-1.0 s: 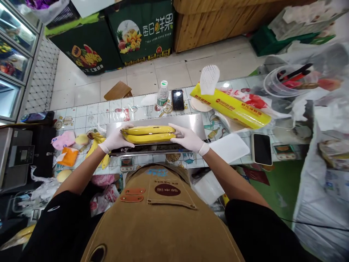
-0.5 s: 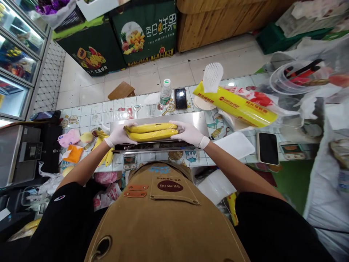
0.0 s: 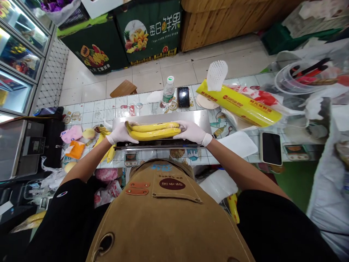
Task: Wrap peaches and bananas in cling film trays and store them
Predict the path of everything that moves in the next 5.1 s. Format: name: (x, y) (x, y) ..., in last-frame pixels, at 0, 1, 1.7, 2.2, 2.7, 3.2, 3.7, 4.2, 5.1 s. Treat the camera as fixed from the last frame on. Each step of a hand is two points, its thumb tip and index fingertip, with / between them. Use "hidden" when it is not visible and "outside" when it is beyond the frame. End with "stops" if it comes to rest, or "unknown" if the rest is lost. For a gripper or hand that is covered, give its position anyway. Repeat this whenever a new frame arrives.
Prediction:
pair of bananas: (154, 131) (154, 154) (154, 164) (154, 159) (154, 160) (154, 158) (153, 157) (144, 154) (154, 156)
left hand: (139, 143)/(139, 127) (137, 158)/(138, 148) unknown
right hand: (172, 139)/(167, 125) (176, 161)/(180, 157) (173, 169)/(172, 155) (172, 158)/(172, 149) (168, 154)/(169, 152) (165, 153)/(164, 150) (156, 158)/(159, 149) (158, 151)/(159, 146) (156, 157)/(157, 149)

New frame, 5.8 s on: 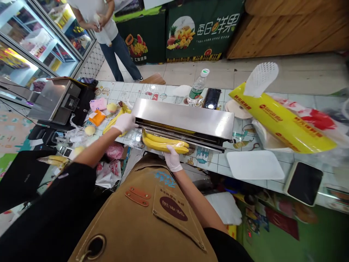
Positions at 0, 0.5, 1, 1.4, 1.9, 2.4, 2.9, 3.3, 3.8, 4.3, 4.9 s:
pair of bananas: (165, 143) (166, 147) (172, 144) (159, 136) (161, 134) (166, 127) (185, 119) (184, 123) (176, 144) outside outside
left hand: (138, 128)/(134, 127) (150, 127)/(149, 131) (144, 130)/(153, 127) (133, 120)/(143, 114) (135, 111)/(145, 108) (141, 99)/(152, 101) (168, 75)/(182, 81) (188, 79)/(194, 90) (197, 104)/(206, 123) outside outside
right hand: (167, 145)/(169, 138) (169, 148)/(172, 141) (182, 144)/(185, 135) (171, 146)/(173, 131) (184, 135)/(179, 133) (190, 145)/(183, 130) (213, 133)/(212, 120) (185, 127)/(179, 124) (184, 152)/(170, 142) outside/(153, 249) outside

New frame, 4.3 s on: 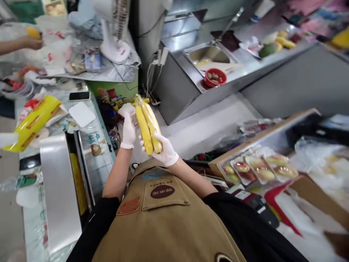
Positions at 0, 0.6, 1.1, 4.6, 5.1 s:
pair of bananas: (148, 126) (231, 121) (264, 131) (274, 163) (282, 163)
left hand: (124, 114)/(135, 113) (232, 131)/(235, 130) (267, 130)/(269, 130) (281, 160)/(275, 159) (290, 159)/(284, 161)
right hand: (153, 133)/(144, 133) (239, 122)/(241, 121) (268, 129)/(268, 129) unknown

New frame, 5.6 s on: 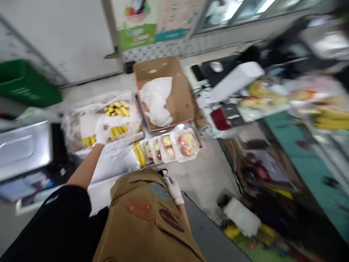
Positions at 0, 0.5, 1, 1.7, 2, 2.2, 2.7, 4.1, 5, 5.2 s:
medium bunch of bananas: (332, 119) (332, 119) (332, 119) (332, 119) (332, 119) (332, 119) (335, 120) outside outside outside
left hand: (114, 128)/(114, 130) (158, 143)/(149, 151) (268, 171)/(251, 175) (320, 145)/(303, 146) outside/(338, 121) (335, 117)/(323, 120) outside/(342, 103) outside outside outside
right hand: (165, 178)/(163, 177) (188, 182)/(184, 178) (269, 199)/(256, 194) outside/(344, 158) outside outside outside outside outside outside

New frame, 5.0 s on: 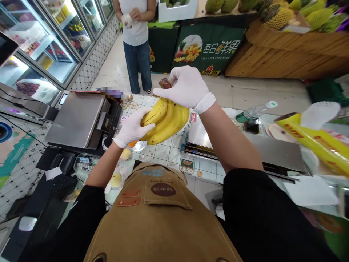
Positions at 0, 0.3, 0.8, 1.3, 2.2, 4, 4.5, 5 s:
medium bunch of bananas: (165, 119) (166, 122) (156, 143) (117, 213) outside outside stops
left hand: (152, 125)/(154, 112) (151, 129)/(152, 120) (143, 160)/(139, 155) (131, 213)/(129, 211) outside unknown
right hand: (153, 91)/(167, 88) (159, 97)/(169, 94) (147, 127)/(157, 125) (100, 218)/(103, 204) outside outside outside outside

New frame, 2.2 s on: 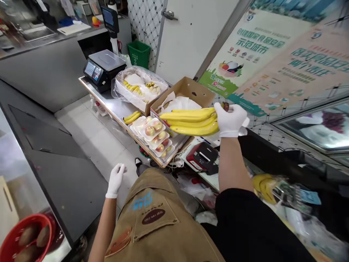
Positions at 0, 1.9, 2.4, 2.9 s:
medium bunch of bananas: (192, 121) (179, 117) stops
large bunch of bananas with sticker: (151, 86) (155, 64) (156, 67) (154, 57)
right hand: (216, 105)/(219, 110) (161, 82)/(164, 84) (159, 83)/(162, 85) (151, 79)/(159, 80)

